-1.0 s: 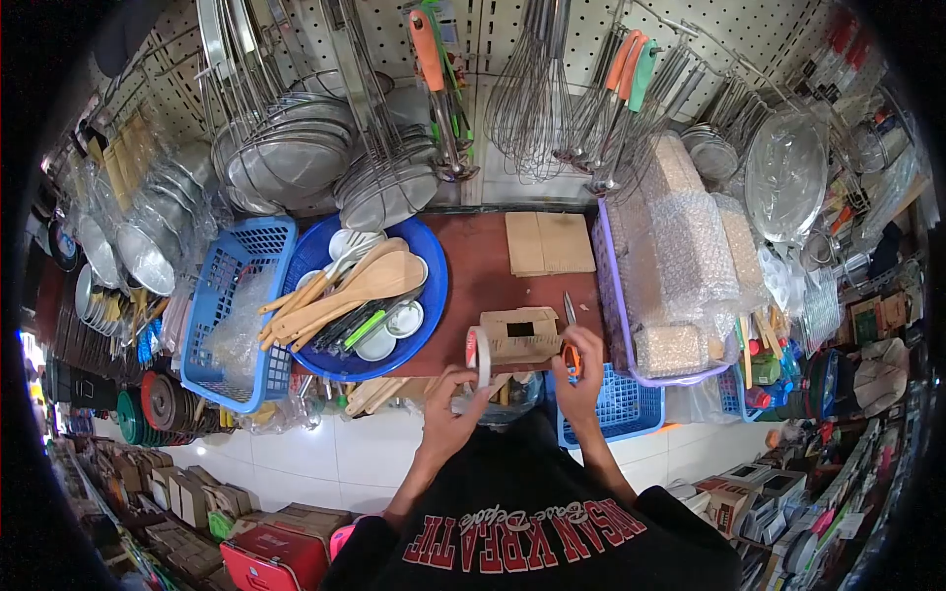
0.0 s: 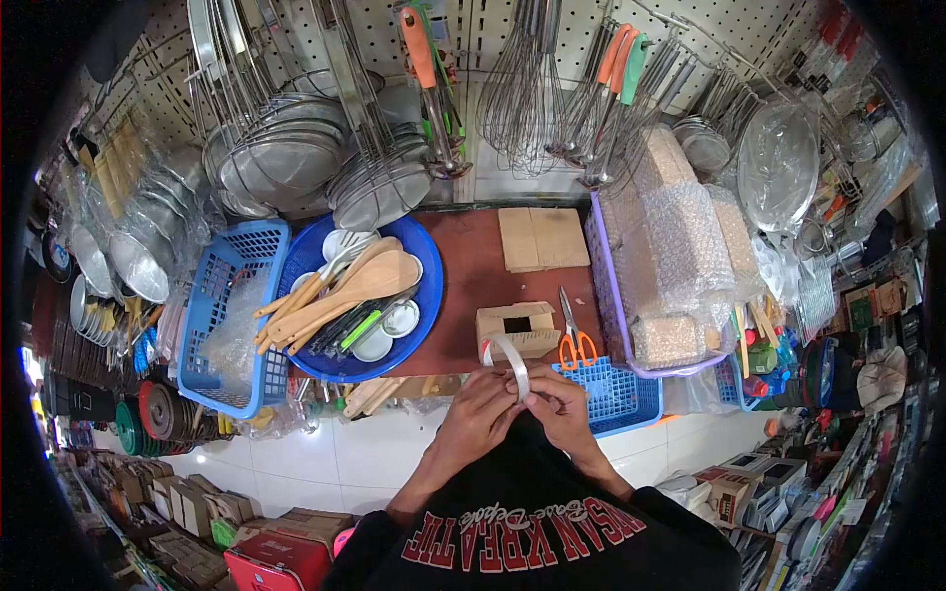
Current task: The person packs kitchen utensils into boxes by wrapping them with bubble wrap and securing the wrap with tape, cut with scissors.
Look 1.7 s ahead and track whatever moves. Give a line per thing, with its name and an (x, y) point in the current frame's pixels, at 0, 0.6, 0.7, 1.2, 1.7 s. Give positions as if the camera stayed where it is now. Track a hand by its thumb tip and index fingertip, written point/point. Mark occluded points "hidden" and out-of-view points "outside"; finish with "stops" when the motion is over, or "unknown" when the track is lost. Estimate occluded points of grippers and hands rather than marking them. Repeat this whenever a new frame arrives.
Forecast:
roll of clear tape: (506, 368) (486, 377) (487, 379) (489, 395) (496, 391)
left hand: (522, 407)/(520, 387) (504, 407)/(499, 397) (506, 407)/(501, 397) (485, 420)/(488, 412) (507, 400)/(495, 360)
right hand: (523, 397)/(509, 382) (513, 393)/(514, 380) (513, 391)/(518, 382) (531, 377)/(531, 379) (517, 390)/(517, 386)

